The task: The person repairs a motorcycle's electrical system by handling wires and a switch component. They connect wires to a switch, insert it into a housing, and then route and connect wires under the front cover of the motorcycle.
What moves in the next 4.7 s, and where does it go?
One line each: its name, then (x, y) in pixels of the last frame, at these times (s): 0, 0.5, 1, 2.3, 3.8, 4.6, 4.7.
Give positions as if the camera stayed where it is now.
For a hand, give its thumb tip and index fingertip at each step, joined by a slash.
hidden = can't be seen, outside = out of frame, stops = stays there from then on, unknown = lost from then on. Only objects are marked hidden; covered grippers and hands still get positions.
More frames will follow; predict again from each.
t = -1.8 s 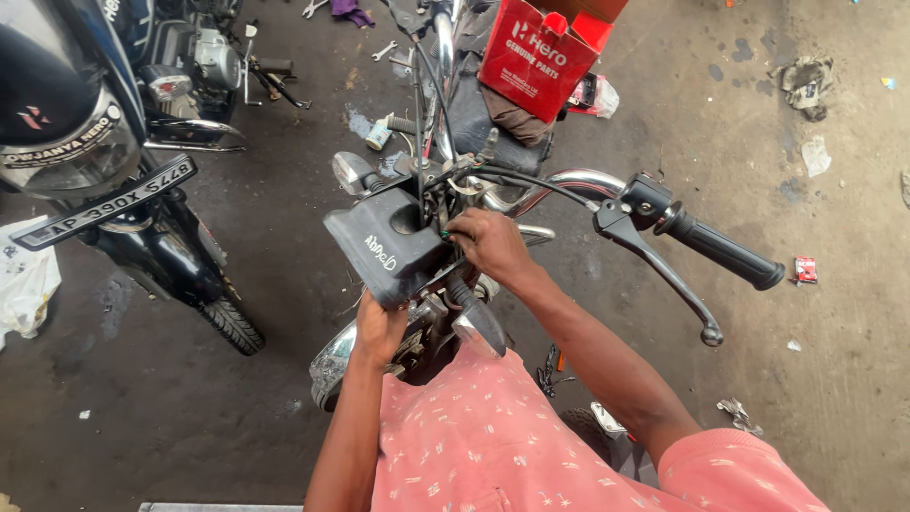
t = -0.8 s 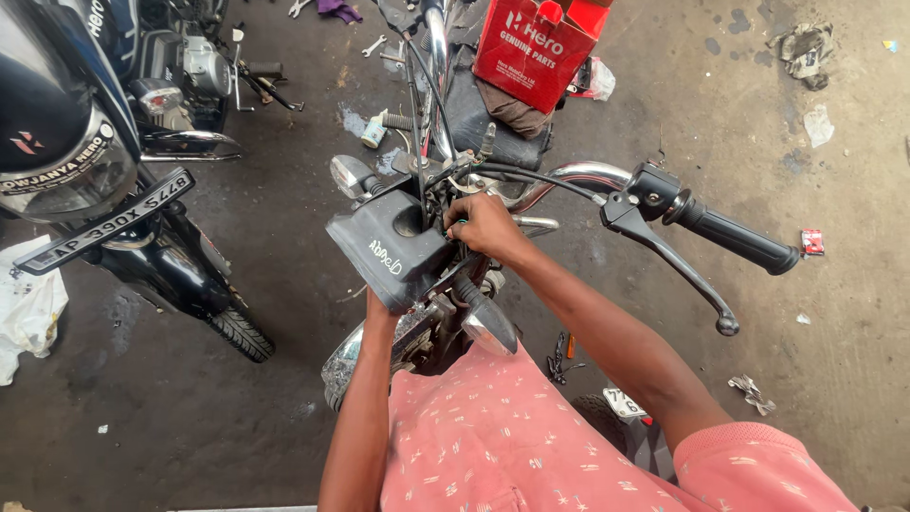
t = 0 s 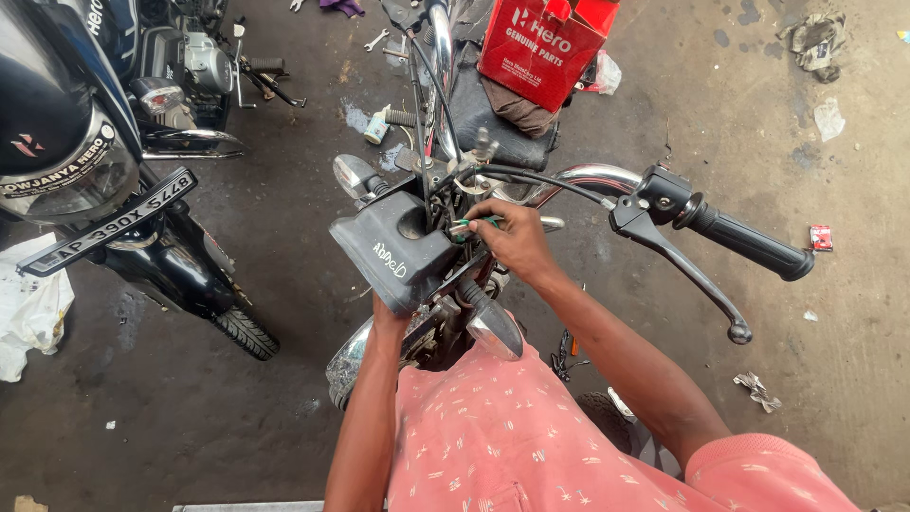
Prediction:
black-sleeved bundle of green, red and white wires with connectors: (466, 223) (463, 228) (456, 232) (453, 228) (469, 249) (463, 223) (464, 223)
left hand: (426, 271)/(420, 251) (420, 264)/(415, 247) (421, 258)/(415, 240) (410, 246)/(412, 233) (389, 255)/(404, 243) (387, 244)/(400, 231) (390, 243)/(403, 230)
right hand: (475, 228)/(469, 223) (472, 227)/(467, 218) (466, 230)/(457, 226) (455, 233)/(447, 225) (500, 286)/(505, 268) (490, 236)/(474, 216) (496, 236)/(481, 219)

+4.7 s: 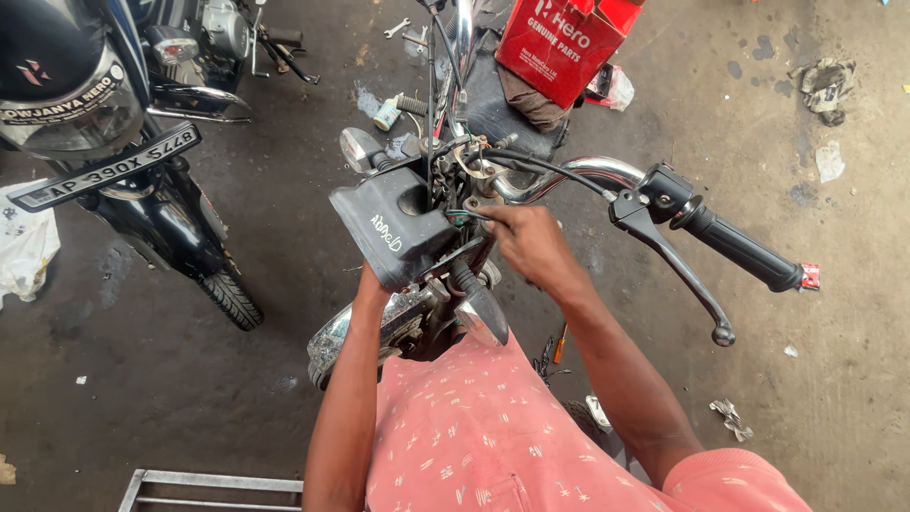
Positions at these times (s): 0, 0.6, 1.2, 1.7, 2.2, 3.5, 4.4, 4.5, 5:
black-sleeved bundle of green, red and white wires with connectors: (462, 215) (454, 216) (471, 229) (358, 279) (392, 318) (407, 317) stops
left hand: (386, 222)/(401, 213) (386, 237)/(398, 230) (370, 231)/(390, 222) (379, 264)/(383, 256) (393, 320)/(392, 305) (248, 405)/(246, 399) (366, 336)/(375, 315) (366, 340)/(378, 322) (378, 346)/(390, 327)
right hand: (493, 226)/(480, 207) (465, 221)/(454, 213) (499, 259)/(498, 262) (479, 211)/(469, 198) (479, 241)/(461, 208) (346, 437)/(364, 437) (363, 325)/(390, 316) (365, 328)/(393, 318) (388, 333)/(419, 320)

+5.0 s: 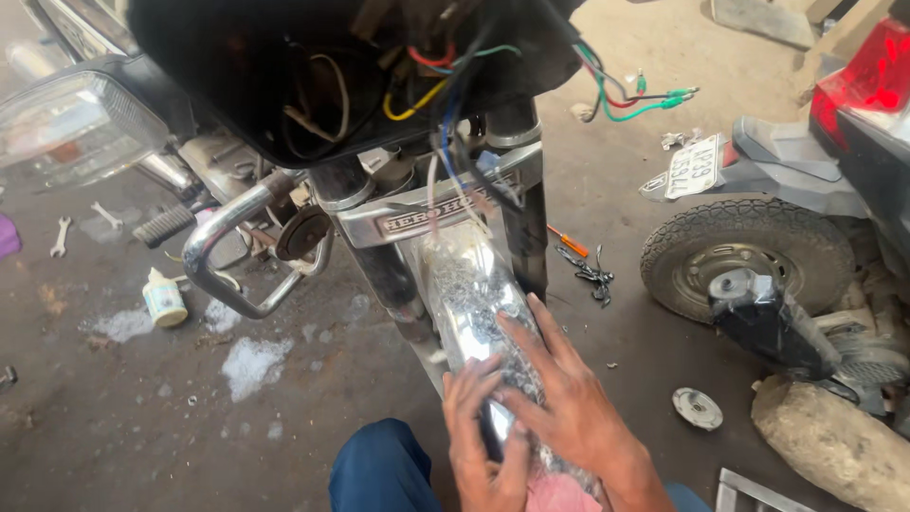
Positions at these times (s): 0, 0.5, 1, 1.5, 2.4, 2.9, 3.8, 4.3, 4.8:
black-sleeved bundle of green, red and white wires with connectors: (620, 100) (620, 100) (620, 100) (620, 100) (620, 100) (620, 100) (565, 133) (593, 119) (587, 138)
thin brown wire with metal bullet terminal: (301, 121) hidden hidden hidden (342, 10) (307, 18) (322, 10) (337, 20) hidden
left hand: (519, 426)/(496, 381) (302, 75)/(299, 59) (440, 49)/(378, 57) (388, 74)/(369, 5) (329, 60)/(338, 37) (313, 80)/(316, 52) (315, 72)/(318, 35) (319, 86)/(328, 81) (281, 50)/(302, 9)
right hand: (505, 392)/(508, 315) (468, 394)/(491, 324) (483, 375)/(500, 319) (427, 87)/(432, 30) (686, 153)/(682, 113) (646, 163)/(654, 114) (607, 136)/(601, 125) (625, 131)/(610, 130) (632, 152)/(627, 145)

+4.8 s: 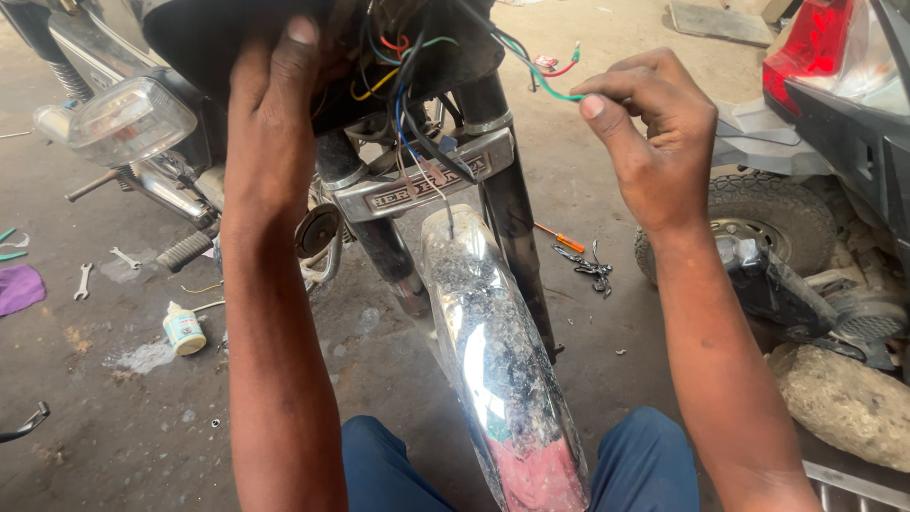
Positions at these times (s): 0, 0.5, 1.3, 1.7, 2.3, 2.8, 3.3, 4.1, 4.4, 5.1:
black-sleeved bundle of green, red and white wires with connectors: (540, 74) (517, 72) (546, 69) (574, 45) (561, 59) (538, 59) (437, 15) (494, 57) (517, 70) (515, 79)
thin brown wire with metal bullet terminal: hidden hidden hidden hidden hidden (332, 53) (346, 59) (335, 74) (324, 77) (314, 72)
left hand: (299, 36)/(310, 13) (347, 40)/(356, 40) (355, 63)/(363, 56) (309, 29)/(308, 30) (311, 48)/(312, 63) (336, 60)/(340, 69) (346, 71)/(349, 74) (340, 81)/(345, 84) (338, 77)/(337, 86) (329, 76)/(329, 75)
right hand: (588, 101)/(583, 97) (512, 114)/(514, 61) (520, 110)/(513, 104) (545, 67)/(537, 55) (528, 71)/(520, 64) (552, 110)/(535, 109) (457, 40)/(437, 51) (540, 76)/(466, 104) (556, 89)/(484, 111) (534, 125)/(502, 125)

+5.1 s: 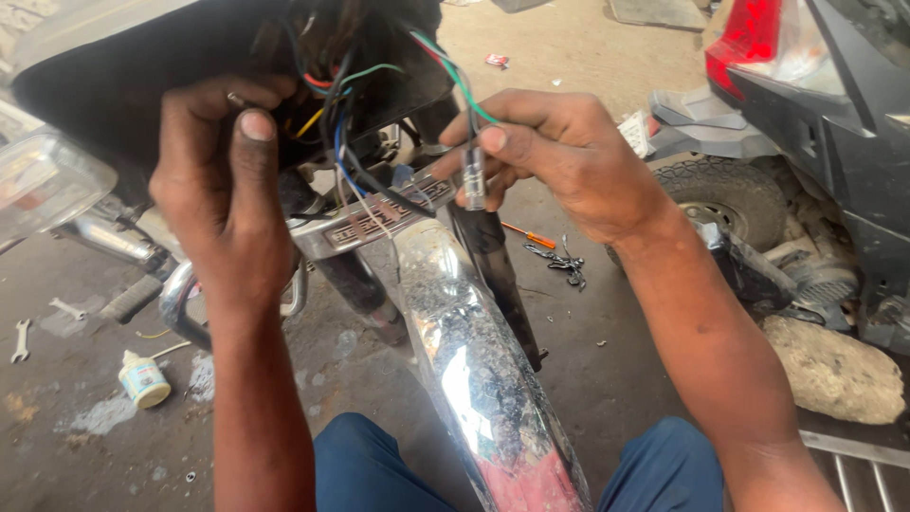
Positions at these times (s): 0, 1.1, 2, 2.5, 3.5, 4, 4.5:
black-sleeved bundle of green, red and white wires with connectors: (464, 90) (500, 91) (480, 85) (430, 45) (446, 117) (430, 105) hidden
thin brown wire with metal bullet terminal: (239, 101) hidden hidden hidden hidden (196, 165) (196, 165)
left hand: (256, 105)/(257, 102) (275, 131)/(269, 109) (322, 130)/(307, 101) (319, 152)/(289, 85) (288, 143)/(281, 114) (116, 144)/(160, 99) (172, 55)/(140, 14)
right hand: (489, 136)/(456, 138) (487, 104)/(488, 103) (483, 106)/(509, 28) (394, 46)/(362, 24) (424, 90)/(443, 65) (407, 98)/(439, 63) (372, 140)/(367, 102)

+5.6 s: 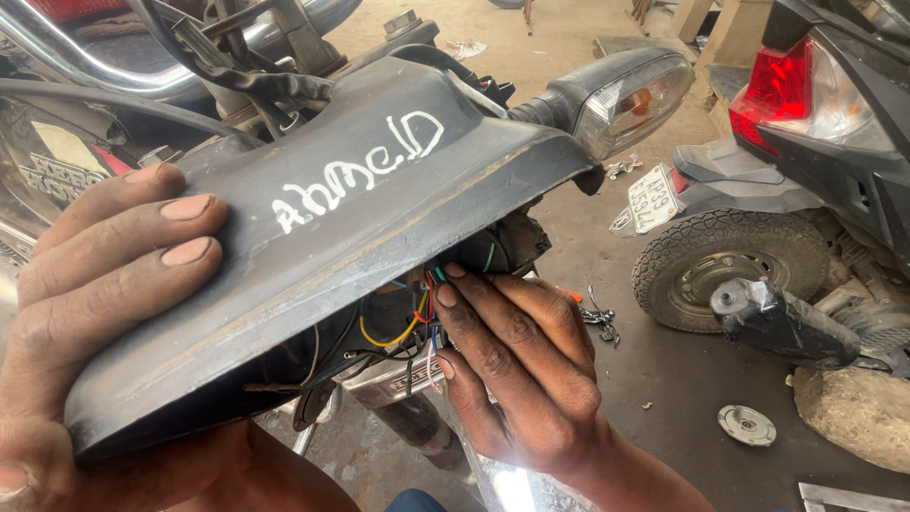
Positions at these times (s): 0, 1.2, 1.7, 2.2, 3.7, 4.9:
black-sleeved bundle of green, red and white wires with connectors: (438, 282) (462, 297) (455, 312) (452, 317) (400, 319) (461, 308)
left hand: (247, 319)/(212, 265) outside/(240, 249) outside/(239, 253) outside/(239, 253) (238, 410)/(197, 326) outside/(203, 271)
right hand: (448, 344)/(450, 293) (458, 197)/(475, 221) (465, 215)/(501, 258) (458, 235)/(490, 258) (445, 331)/(418, 253) (481, 314)/(482, 293)

